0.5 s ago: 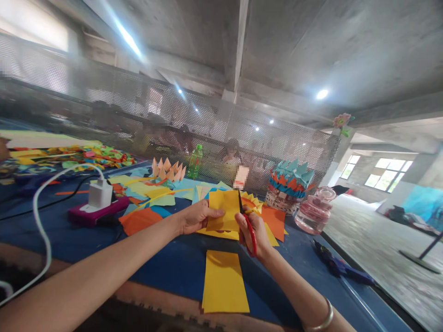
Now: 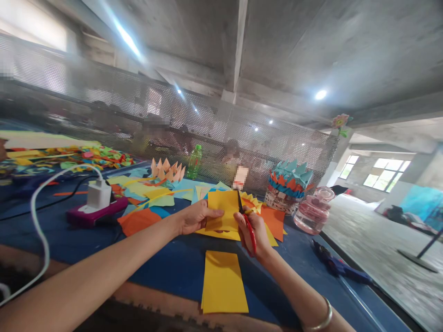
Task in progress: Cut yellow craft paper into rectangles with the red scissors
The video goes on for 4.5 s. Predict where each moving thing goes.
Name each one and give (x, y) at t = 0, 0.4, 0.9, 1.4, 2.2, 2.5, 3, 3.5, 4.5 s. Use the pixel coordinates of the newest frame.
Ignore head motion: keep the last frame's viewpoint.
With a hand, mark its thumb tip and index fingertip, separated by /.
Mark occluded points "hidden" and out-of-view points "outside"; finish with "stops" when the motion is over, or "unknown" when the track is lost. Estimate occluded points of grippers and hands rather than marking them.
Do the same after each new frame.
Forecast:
red-handled scissors: (246, 225) (260, 215) (288, 242) stops
small yellow paper square: (222, 209) (219, 206) (228, 209) (228, 209) (223, 212) (219, 209) (214, 204) (220, 206) (218, 209)
yellow paper strip: (242, 221) (242, 231) (242, 231) (248, 231) (241, 223) (242, 218) (249, 199) (249, 199) (244, 207)
yellow paper rectangle: hidden hidden (229, 244) (226, 267) (226, 271) stops
left hand: (227, 213)/(231, 210) (224, 210)/(226, 207) (225, 249)/(233, 239) (219, 269)/(223, 259) (222, 207)/(215, 215) (221, 202)/(217, 209) (218, 200)/(218, 201) (219, 200)/(219, 197) (218, 198)/(206, 181)
right hand: (233, 213)/(239, 225) (249, 202)/(249, 208) (284, 238)/(287, 237) (249, 216)/(252, 215) (240, 229)/(246, 225) (246, 223)/(251, 226) (240, 211)/(239, 216) (234, 215)/(232, 222) (231, 216)/(228, 223)

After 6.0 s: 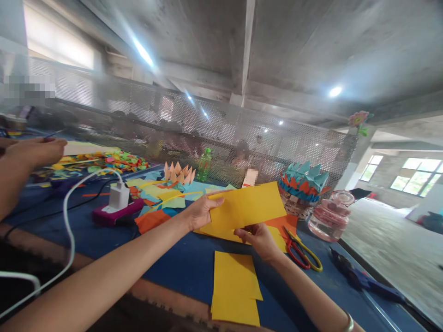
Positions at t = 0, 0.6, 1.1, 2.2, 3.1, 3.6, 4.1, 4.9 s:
left hand: (228, 200)/(233, 191) (227, 200)/(234, 192) (226, 200)/(233, 192) (225, 193)/(235, 192) (230, 204)/(236, 200) stops
right hand: (235, 231)/(235, 231) (235, 230)/(236, 234) (236, 228)/(235, 237) (239, 222)/(234, 233) (240, 221)/(236, 232) (239, 221)/(235, 232) (245, 216)/(238, 235) (240, 221)/(235, 234)

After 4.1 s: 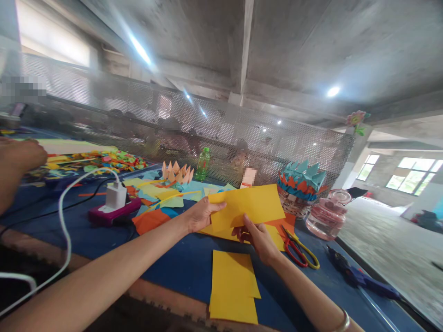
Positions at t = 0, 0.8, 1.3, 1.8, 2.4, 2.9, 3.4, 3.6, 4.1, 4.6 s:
red-handled scissors: (296, 247) (296, 247) (296, 247) (296, 247) (296, 247) (297, 247) (276, 236) (265, 230) (256, 230) (254, 229)
small yellow paper square: (225, 210) (225, 211) (225, 211) (226, 212) (227, 209) (224, 204) (219, 199) (216, 195) (218, 197) (221, 200)
yellow paper strip: (251, 206) (252, 206) (252, 206) (251, 208) (250, 205) (248, 197) (243, 190) (238, 183) (242, 183) (246, 188)
left hand: (230, 205)/(235, 201) (230, 205)/(235, 201) (230, 205)/(235, 201) (232, 207)/(234, 207) (231, 205)/(232, 203) (230, 201)/(228, 198) (225, 194)/(223, 194) (220, 189)/(219, 190) (220, 190)/(221, 189) (223, 194)/(225, 192)
right hand: (243, 215)/(236, 234) (238, 220)/(234, 234) (238, 221)/(233, 233) (237, 220)/(232, 231) (263, 205)/(263, 203) (301, 250)/(296, 243) unknown

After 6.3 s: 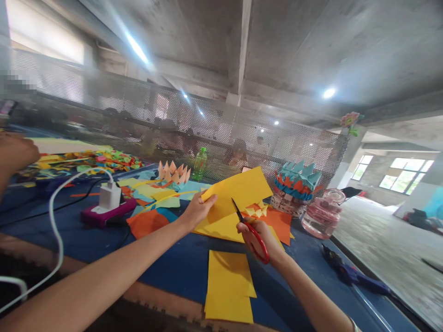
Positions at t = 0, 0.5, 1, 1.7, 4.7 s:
small yellow paper square: (218, 203) (218, 203) (221, 207) (221, 208) (226, 216)
yellow paper strip: (244, 189) (244, 189) (250, 196) (250, 196) (257, 234)
left hand: (221, 194)/(223, 193) (221, 194)/(224, 193) (227, 200)/(228, 199) (228, 201)/(228, 201) (232, 210)/(236, 209)

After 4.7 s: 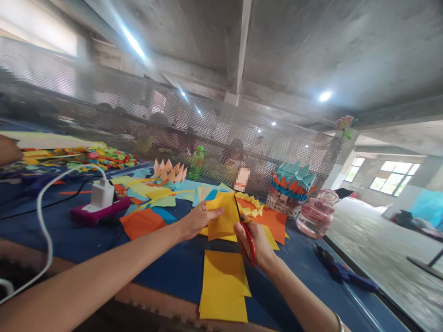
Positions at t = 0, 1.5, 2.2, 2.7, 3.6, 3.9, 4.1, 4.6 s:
red-handled scissors: (246, 233) hidden (294, 252) stops
small yellow paper square: (222, 216) (216, 206) (225, 219) (228, 233) (229, 220) (229, 222) stops
yellow paper strip: (253, 233) (249, 248) stops
left hand: (228, 210)/(233, 209) (223, 201)/(224, 200) (232, 232)/(234, 229) (230, 214)/(226, 223) (225, 209)/(219, 212) (226, 210)/(221, 213) stops

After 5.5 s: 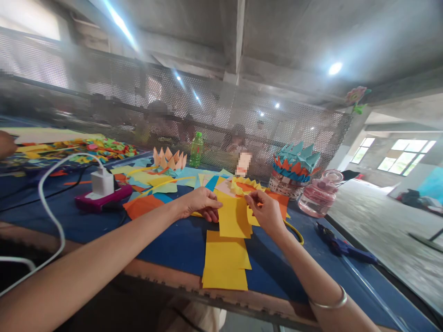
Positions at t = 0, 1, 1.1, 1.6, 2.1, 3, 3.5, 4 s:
small yellow paper square: (233, 216) (249, 190) (247, 191) (229, 211) (217, 190) (222, 200) (223, 199) (220, 203)
yellow paper strip: (248, 229) (248, 229) (248, 229) (248, 229) (234, 214) (237, 203) stops
yellow paper rectangle: (232, 224) (227, 244) (228, 245) stops
left hand: (227, 206)/(220, 210) (225, 226)/(214, 229) (225, 222)/(212, 227) (228, 201)/(229, 206) (219, 189)/(215, 189) (222, 194)/(220, 192) (225, 194)/(228, 189) (228, 195)/(229, 203)
right hand: (247, 196)/(247, 200) (265, 186)/(269, 192) (263, 187)/(268, 192) (245, 196)/(249, 201) (239, 224)/(241, 210) (240, 202)/(237, 199) unknown

